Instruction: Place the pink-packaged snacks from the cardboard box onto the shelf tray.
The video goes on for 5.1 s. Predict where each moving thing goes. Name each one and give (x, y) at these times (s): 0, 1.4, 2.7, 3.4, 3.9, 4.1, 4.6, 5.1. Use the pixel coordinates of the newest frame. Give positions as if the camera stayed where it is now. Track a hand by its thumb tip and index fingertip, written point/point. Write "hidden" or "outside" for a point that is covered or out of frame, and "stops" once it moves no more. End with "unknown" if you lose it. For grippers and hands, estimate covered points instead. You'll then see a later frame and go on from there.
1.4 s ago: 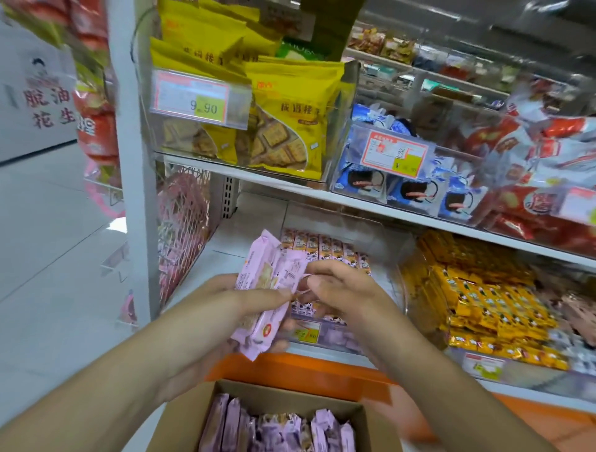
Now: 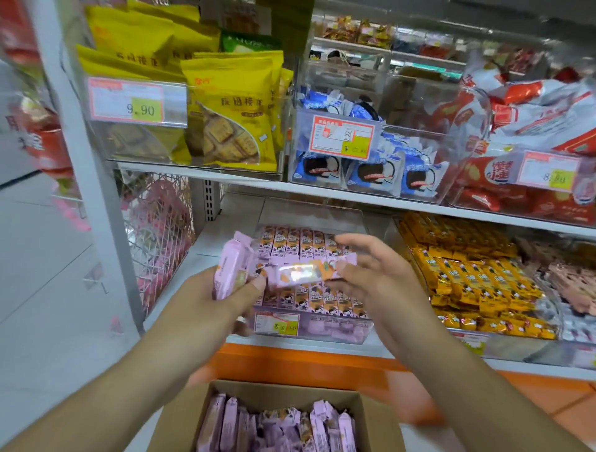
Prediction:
pink snack bar: (308, 271) (279, 278) (273, 280) stops
pink snack bar: (234, 267) (225, 263) (310, 310) (321, 305) (352, 250) (347, 261) (343, 255) (343, 255)
left hand: (261, 276)/(260, 288) (247, 268)/(248, 279) (322, 353)/(312, 283) (340, 301)/(316, 267) (367, 246)/(356, 228) (350, 246)/(344, 230) (349, 260)/(349, 239) (349, 263)/(346, 239)
right hand: (339, 265)/(338, 246) (276, 287)/(278, 269) (331, 288)/(329, 272) (356, 308)/(343, 303) (382, 295)/(384, 252) stops

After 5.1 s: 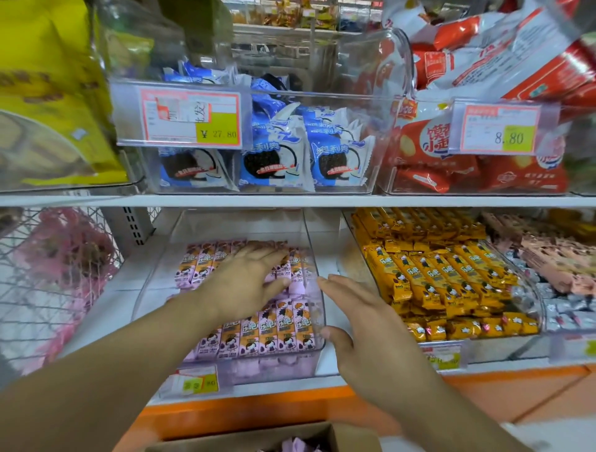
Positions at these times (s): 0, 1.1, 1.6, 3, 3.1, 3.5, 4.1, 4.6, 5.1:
pink snack bar: hidden outside outside (139, 438) (153, 426) (260, 293) (287, 265) stops
pink snack bar: hidden hidden outside outside (290, 445) (351, 355) (360, 336) stops
pink snack bar: hidden hidden outside outside outside (307, 363) (318, 342) (319, 342) (315, 345)
left hand: (288, 278)/(286, 247) outside outside (137, 449)/(161, 446) (159, 432)/(172, 432) (269, 286)/(246, 243) (301, 263)/(296, 234) (304, 277)/(301, 245) (299, 262)/(302, 246)
right hand: (322, 320)/(318, 266) outside outside outside/(232, 394) (249, 410)/(269, 358) (320, 329)/(333, 306) (333, 316)/(341, 306) stops

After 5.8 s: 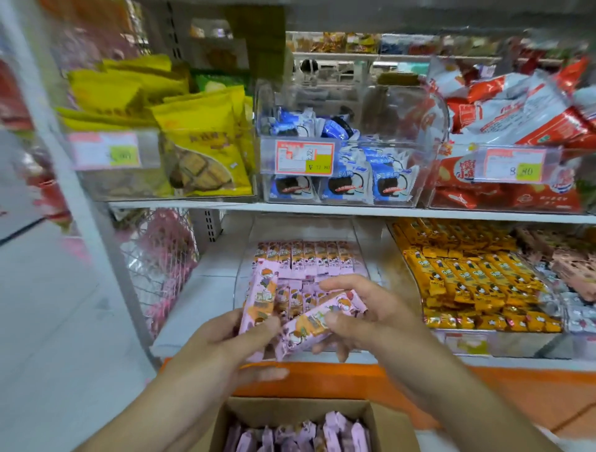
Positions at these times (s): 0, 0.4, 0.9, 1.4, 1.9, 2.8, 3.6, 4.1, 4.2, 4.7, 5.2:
pink snack bar: (319, 323) (274, 314) (263, 308) (282, 301) stops
pink snack bar: (260, 301) (238, 294) (231, 291) (221, 283) (250, 293) (302, 294) (297, 301) stops
left hand: (277, 328)/(285, 321) (257, 320)/(258, 323) (244, 312)/(249, 308) (233, 296)/(236, 298) (262, 308)/(269, 303) (252, 287)/(245, 263) (224, 321)/(224, 306) (209, 446)/(210, 421) (212, 449)/(222, 431) outside/(218, 420) outside/(217, 418)
right hand: (328, 314)/(323, 290) (261, 344)/(283, 288) (247, 336)/(268, 279) (275, 311)/(279, 281) (261, 279)/(258, 262) (297, 310)/(301, 264) (298, 306)/(292, 281) outside/(259, 427) outside/(254, 427) outside outside

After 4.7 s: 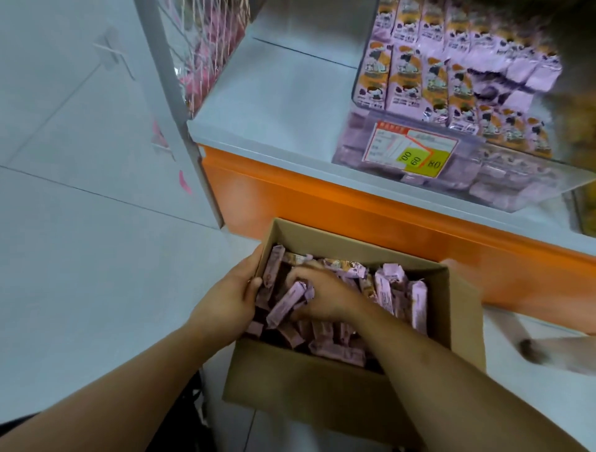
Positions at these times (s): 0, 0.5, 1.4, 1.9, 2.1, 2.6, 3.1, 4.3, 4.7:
pink snack bar: (286, 304) (285, 314) (378, 243) (285, 255) (292, 258) (281, 228) (315, 114) hidden hidden
pink snack bar: hidden hidden (404, 288) (310, 269) (314, 269) (305, 241) (373, 146) hidden hidden
pink snack bar: hidden hidden hidden hidden hidden (312, 311) (479, 359) outside (592, 24)
pink snack bar: hidden hidden hidden (345, 301) (331, 284) (371, 275) (558, 234) hidden hidden
left hand: (263, 273)/(275, 241) (258, 275)/(273, 238) (406, 290)/(396, 261) (312, 300)/(312, 267) (315, 292)/(318, 262) (308, 261)/(304, 239) (408, 208)/(396, 174) unknown
right hand: (293, 313)/(288, 287) (302, 329)/(289, 300) (386, 260)/(384, 220) (363, 289)/(358, 255) (327, 309)/(323, 271) (314, 303)/(300, 289) (482, 324)/(476, 250) outside (572, 43)/outside

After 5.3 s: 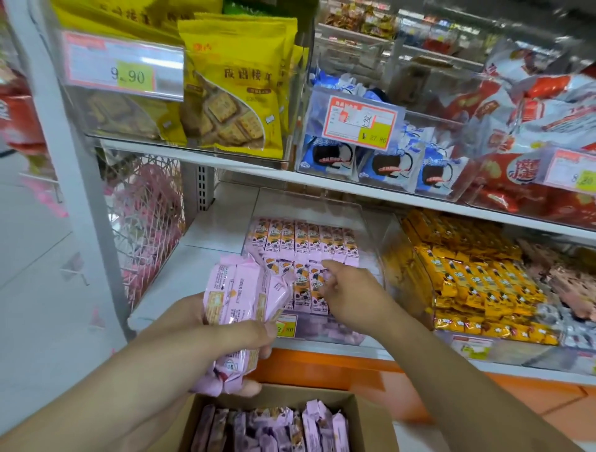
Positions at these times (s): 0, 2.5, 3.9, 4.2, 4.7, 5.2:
pink snack bar: (220, 308) (244, 295) (322, 316) (372, 329) (400, 318) (370, 271)
pink snack bar: (246, 312) (272, 300) (392, 300) (421, 312) (436, 310) (437, 314)
pink snack bar: (277, 296) (336, 285) hidden hidden hidden hidden
left hand: (287, 332)/(298, 326) (277, 342)/(268, 345) (351, 311)/(346, 319) (382, 317)/(373, 297) (408, 347)/(395, 304) (372, 261)/(357, 249)
right hand: (328, 284)/(321, 266) (333, 288)/(334, 253) (400, 268)/(388, 268) (403, 279)/(394, 280) (423, 288)/(418, 272) (417, 293)/(421, 281)

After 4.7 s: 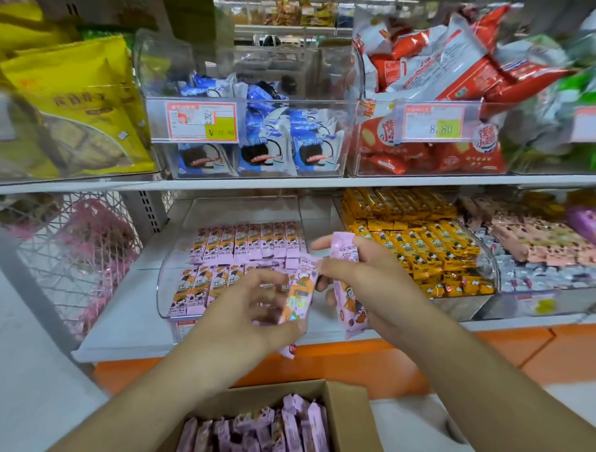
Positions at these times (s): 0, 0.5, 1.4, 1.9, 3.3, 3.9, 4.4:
pink snack bar: (298, 300) (274, 260) (280, 281) hidden hidden (283, 284) (283, 284)
pink snack bar: (347, 284) (354, 288) (332, 282) (287, 267) (296, 282) stops
left hand: (305, 327)/(294, 287) (271, 250)/(259, 241) (288, 270)/(286, 257) (265, 247)/(260, 242) (295, 275)/(290, 255) (164, 445)/(169, 417) outside/(157, 421)
right hand: (321, 266)/(314, 252) (322, 272)/(325, 260) (333, 264)/(323, 252) (299, 277)/(309, 274) (304, 280)/(305, 247) outside/(238, 414) outside/(220, 447)

